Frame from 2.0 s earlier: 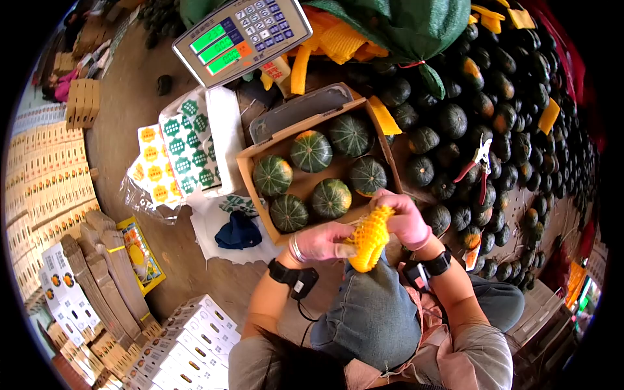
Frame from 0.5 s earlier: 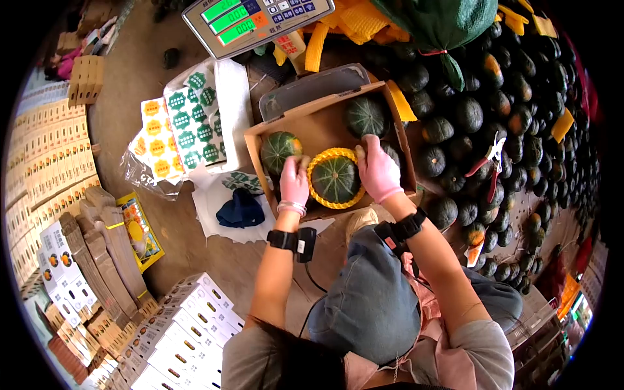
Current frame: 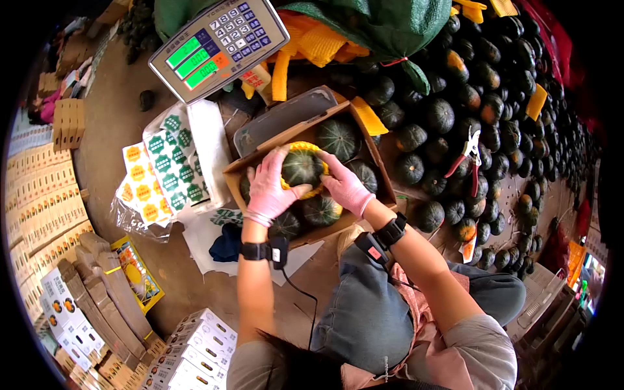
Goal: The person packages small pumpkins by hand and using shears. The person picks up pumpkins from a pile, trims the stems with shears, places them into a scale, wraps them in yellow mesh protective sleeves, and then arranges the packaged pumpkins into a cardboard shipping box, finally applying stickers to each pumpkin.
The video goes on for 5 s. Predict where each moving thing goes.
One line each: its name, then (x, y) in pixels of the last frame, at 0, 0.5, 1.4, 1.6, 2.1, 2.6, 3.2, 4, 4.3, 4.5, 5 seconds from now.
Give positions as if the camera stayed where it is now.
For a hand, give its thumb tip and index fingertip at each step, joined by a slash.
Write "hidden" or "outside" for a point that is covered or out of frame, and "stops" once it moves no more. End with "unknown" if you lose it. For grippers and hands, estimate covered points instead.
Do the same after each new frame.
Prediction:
small green pumpkin: (337, 138) (337, 138) (337, 138) (337, 138) (337, 138) (337, 138) (337, 138) (299, 176) (304, 182) stops
yellow foam mesh sleeve: (370, 117) (369, 117) (361, 177) (353, 205) (361, 212) (361, 216) (333, 164) (299, 171) stops
left hand: (308, 186)/(286, 146) (329, 183)/(312, 149) (348, 193)/(346, 181) (330, 197)/(336, 184) (365, 222)/(356, 205) (336, 198)/(343, 196) (318, 139)/(314, 134) (265, 162)/(268, 161) (270, 168)/(259, 161) (311, 198)/(291, 163) (309, 209)/(285, 157)
right hand: (330, 172)/(322, 156) (375, 121)/(377, 119) (374, 186)/(381, 168) (376, 203)/(366, 196) (363, 211)/(359, 193) (398, 191)/(380, 193) (351, 153)/(348, 145) (312, 139)/(315, 139) (320, 150)/(329, 139) (330, 182)/(311, 159) (332, 181)/(311, 154)

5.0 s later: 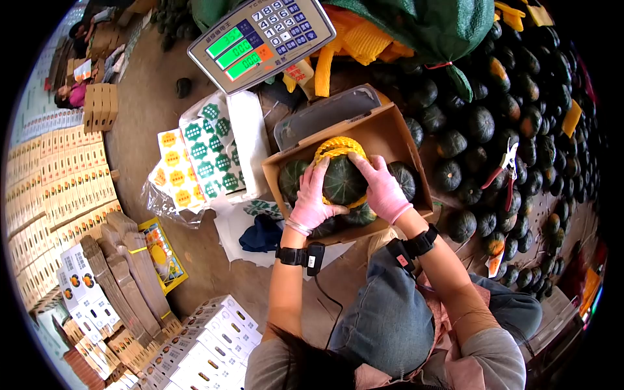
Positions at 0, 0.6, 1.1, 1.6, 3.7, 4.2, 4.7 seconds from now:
small green pumpkin: (342, 179) (385, 144) (381, 144) (378, 143) (385, 144) stops
yellow foam mesh sleeve: (341, 170) (383, 137) (376, 139) (375, 140) (384, 145) stops
yellow foam mesh sleeve: (323, 72) (323, 72) (326, 76) (334, 116) (346, 371) (360, 351) (342, 375)
left hand: (346, 209)/(326, 154) (338, 103)/(337, 89) (338, 102)/(325, 90) (361, 157)/(330, 124) (309, 373)/(320, 360) (353, 344)/(345, 344) (306, 364)/(329, 345)
right hand: (371, 183)/(353, 153) (372, 153)/(363, 131) (366, 167)/(375, 122) (372, 163)/(364, 130) (375, 364)/(363, 370) (356, 342)/(354, 332) (362, 371)/(346, 357)

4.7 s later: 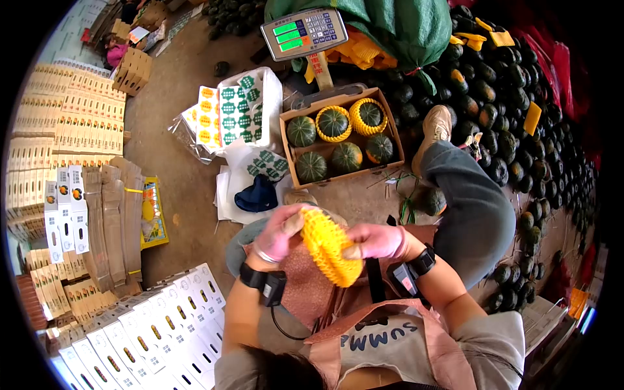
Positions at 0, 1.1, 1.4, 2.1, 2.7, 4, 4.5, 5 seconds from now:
small green pumpkin: (346, 157) (328, 121) (328, 118) (334, 132) (346, 154) stops
small green pumpkin: (301, 131) (301, 131) (301, 131) (301, 131) (301, 131) (302, 126) (300, 122) (262, 162)
yellow foam mesh sleeve: (331, 247) (328, 120) (329, 119) (335, 132) (346, 152) stops
left hand: (300, 206)/(320, 206) (308, 109)/(309, 109) (307, 106)/(303, 103) (329, 153)/(328, 108) (336, 164)/(340, 140) (311, 139)/(304, 115) (308, 141)/(301, 112) (235, 180)/(260, 154)
right hand: (349, 258)/(331, 253) (342, 99)/(344, 98) (346, 98)/(351, 94) (352, 129)/(348, 113) (361, 152)/(363, 133) (368, 124)/(357, 104) (370, 119)/(363, 103) (307, 176)/(310, 160)

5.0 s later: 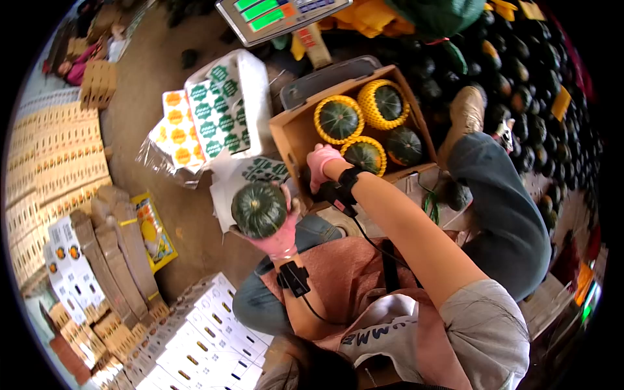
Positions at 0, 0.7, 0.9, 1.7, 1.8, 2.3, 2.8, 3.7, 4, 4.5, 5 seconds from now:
small green pumpkin: (259, 209) (279, 211) (301, 196) hidden hidden hidden (381, 159) stops
small green pumpkin: (317, 178) (309, 166) (308, 156) stops
yellow foam mesh sleeve: hidden hidden hidden hidden hidden hidden hidden (399, 181) (388, 254) (391, 252) (391, 264)
left hand: (231, 227)/(254, 183) (255, 228)/(278, 186) (293, 201)/(283, 175) (363, 125)/(349, 97) (358, 126)/(343, 99) (357, 129)/(343, 100) (315, 141)/(304, 133) (391, 195)/(379, 192) (407, 258)/(399, 235) (396, 264)/(373, 267) (366, 264)/(368, 232)
right hand: (316, 188)/(316, 163) (316, 175)/(302, 153) (318, 147)/(304, 141) (381, 117)/(368, 92) (381, 117)/(368, 91) (374, 124)/(364, 93) (367, 119)/(356, 102) (410, 201)/(416, 187) (415, 286)/(399, 253) (395, 244)/(404, 223) (418, 271)/(410, 260)

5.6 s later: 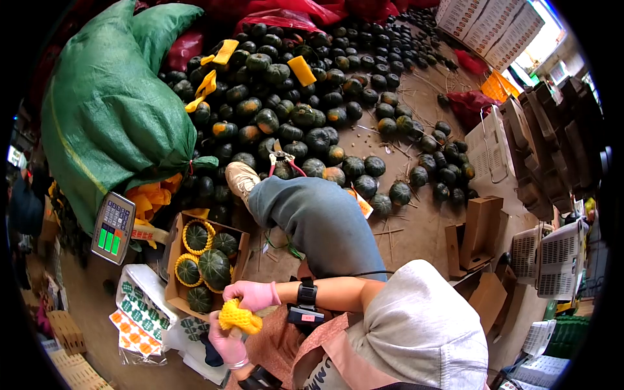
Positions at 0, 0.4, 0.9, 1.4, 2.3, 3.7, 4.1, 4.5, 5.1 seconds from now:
small green pumpkin: (214, 267) (214, 267) (214, 267) (207, 275) (213, 276) (206, 248) (189, 239) (203, 223) (195, 261)
small green pumpkin: (200, 299) (200, 299) (200, 299) (200, 299) (200, 299) (201, 298) (218, 304) (215, 304) (187, 320)
yellow foam mesh sleeve: (239, 318) (249, 327) (218, 270) (206, 274) (213, 275) (210, 246) (193, 238) (206, 222) (196, 261)
left hand: (235, 324)/(227, 311) (207, 326)/(213, 318) (200, 267)/(199, 266) (193, 278)/(192, 277) (191, 280)/(189, 282) (190, 291)/(183, 290) (201, 298)/(203, 302) (221, 303)/(198, 296) (181, 319)/(177, 316)
right hand: (237, 309)/(230, 308) (261, 306)/(256, 311) (219, 252)/(220, 255) (198, 256)/(199, 253) (203, 247)/(202, 242) (209, 245)/(200, 237) (189, 233)/(183, 231) (204, 219)/(194, 213) (197, 277)/(182, 243)

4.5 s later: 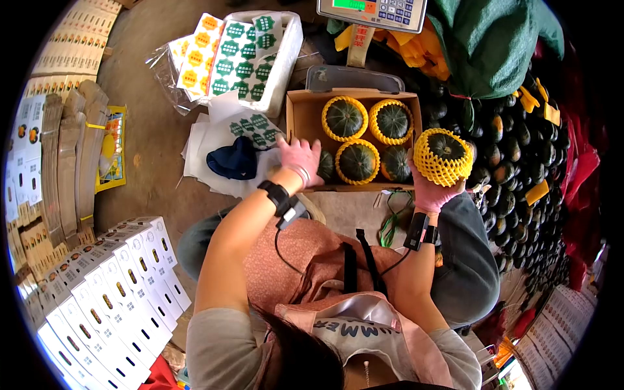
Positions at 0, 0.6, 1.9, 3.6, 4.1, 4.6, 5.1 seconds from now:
small green pumpkin: (443, 156) (393, 149) (312, 157) stops
small green pumpkin: (317, 164) (286, 141) (369, 167) (377, 159) stops
yellow foam mesh sleeve: (443, 158) (391, 149) (311, 155) stops
yellow foam mesh sleeve: hidden hidden (432, 63) (371, 239) (366, 272) (388, 191) (360, 161)
left hand: (325, 176)/(317, 137) (287, 136)/(280, 121) (374, 187)/(387, 148) (359, 222)/(361, 194) (350, 264)/(354, 242) (392, 175)/(385, 175) (351, 145)/(350, 140)
right hand: (464, 177)/(449, 140) (380, 163)/(409, 125) (431, 69)/(436, 59) (390, 264)/(387, 260) (399, 275)/(396, 253) (416, 191)/(408, 185) (380, 154)/(382, 148)

